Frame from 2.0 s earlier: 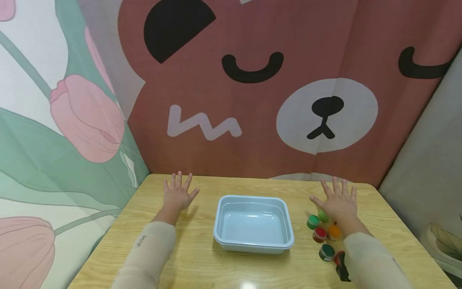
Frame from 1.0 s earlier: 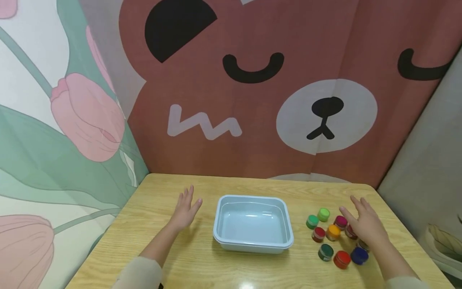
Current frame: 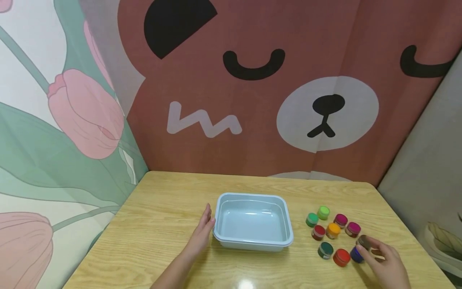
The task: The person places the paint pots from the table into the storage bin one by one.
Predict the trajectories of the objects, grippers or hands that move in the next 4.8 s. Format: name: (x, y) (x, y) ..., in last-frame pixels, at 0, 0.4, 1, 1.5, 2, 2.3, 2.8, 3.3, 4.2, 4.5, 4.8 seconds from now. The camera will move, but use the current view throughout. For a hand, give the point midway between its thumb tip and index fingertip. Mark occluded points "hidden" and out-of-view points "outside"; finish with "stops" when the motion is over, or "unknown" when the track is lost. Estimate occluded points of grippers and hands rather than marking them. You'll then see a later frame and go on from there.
blue paint pot: (357, 254) (359, 253) (359, 253) (358, 243) (325, 219) (302, 211) (277, 205) (253, 203) (232, 209) (230, 212) (229, 213)
right hand: (365, 239) (361, 244) (358, 247) (358, 238) (324, 215) (303, 208) (276, 203) (252, 203) (230, 210) (229, 213) (228, 214)

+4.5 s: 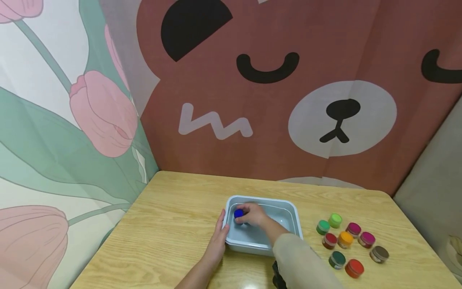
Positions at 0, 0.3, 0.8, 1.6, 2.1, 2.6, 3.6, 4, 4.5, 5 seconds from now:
brown paint pot: (379, 254) (379, 254) (379, 254) (379, 254) (379, 254) (379, 254) (379, 254) (381, 254) (380, 254) (388, 246)
right hand: (237, 216) (236, 217) (237, 215) (261, 203) (300, 198) (346, 212) (386, 245) (383, 248) (383, 249) (391, 240)

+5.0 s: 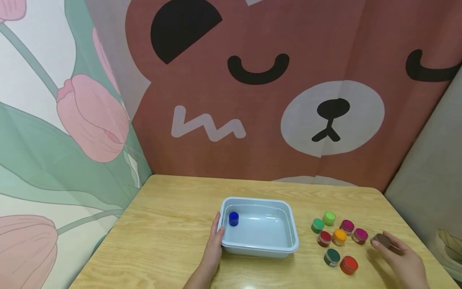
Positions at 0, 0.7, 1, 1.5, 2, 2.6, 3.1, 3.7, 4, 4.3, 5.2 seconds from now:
brown paint pot: (380, 242) (344, 214) (320, 207) (285, 201) (259, 205) (247, 211) (245, 215) (244, 218) stops
right hand: (383, 236) (344, 209) (319, 204) (282, 199) (257, 204) (245, 212) (243, 216) (243, 219) (243, 219) (244, 217) (263, 210)

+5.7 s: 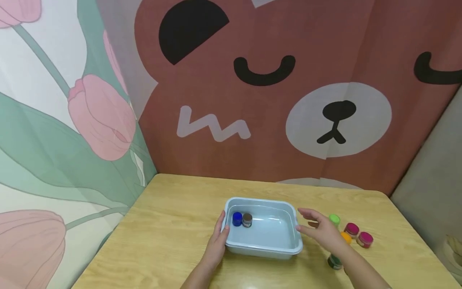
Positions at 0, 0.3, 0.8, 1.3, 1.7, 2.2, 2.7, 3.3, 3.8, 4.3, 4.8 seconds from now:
bright red paint pot: (354, 268) (354, 268) (354, 268) (354, 268) (354, 266) (358, 260) (344, 236) (303, 217) (277, 209) (263, 207) (258, 213)
right hand: (299, 218) (323, 227) (349, 244) (351, 257) (351, 262) (356, 253) (343, 231) (301, 214) (275, 207) (261, 207) (256, 213)

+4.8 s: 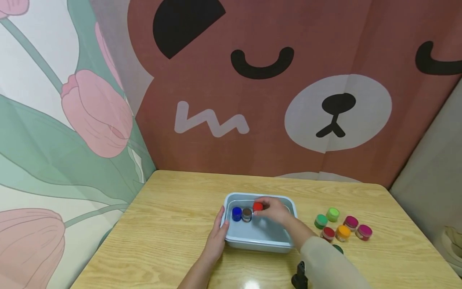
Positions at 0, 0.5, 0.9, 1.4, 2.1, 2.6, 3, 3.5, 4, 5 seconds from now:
right hand: (256, 208) (256, 214) (256, 216) (256, 217) (267, 207) (291, 202) (313, 209) (336, 231) (335, 245) (331, 246)

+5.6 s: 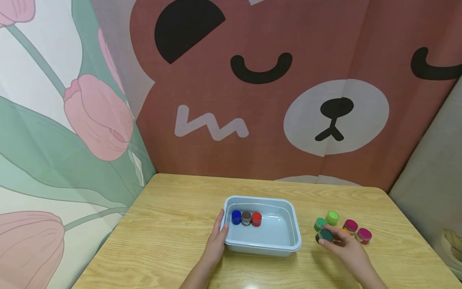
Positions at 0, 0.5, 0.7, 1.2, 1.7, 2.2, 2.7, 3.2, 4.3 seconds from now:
dark green paint pot: (324, 237) (301, 218) (290, 214) (271, 207) (268, 210) (268, 213) (266, 216) stops
right hand: (323, 232) (299, 215) (289, 211) (269, 205) (265, 210) (265, 215) (265, 219) (265, 218) (296, 201)

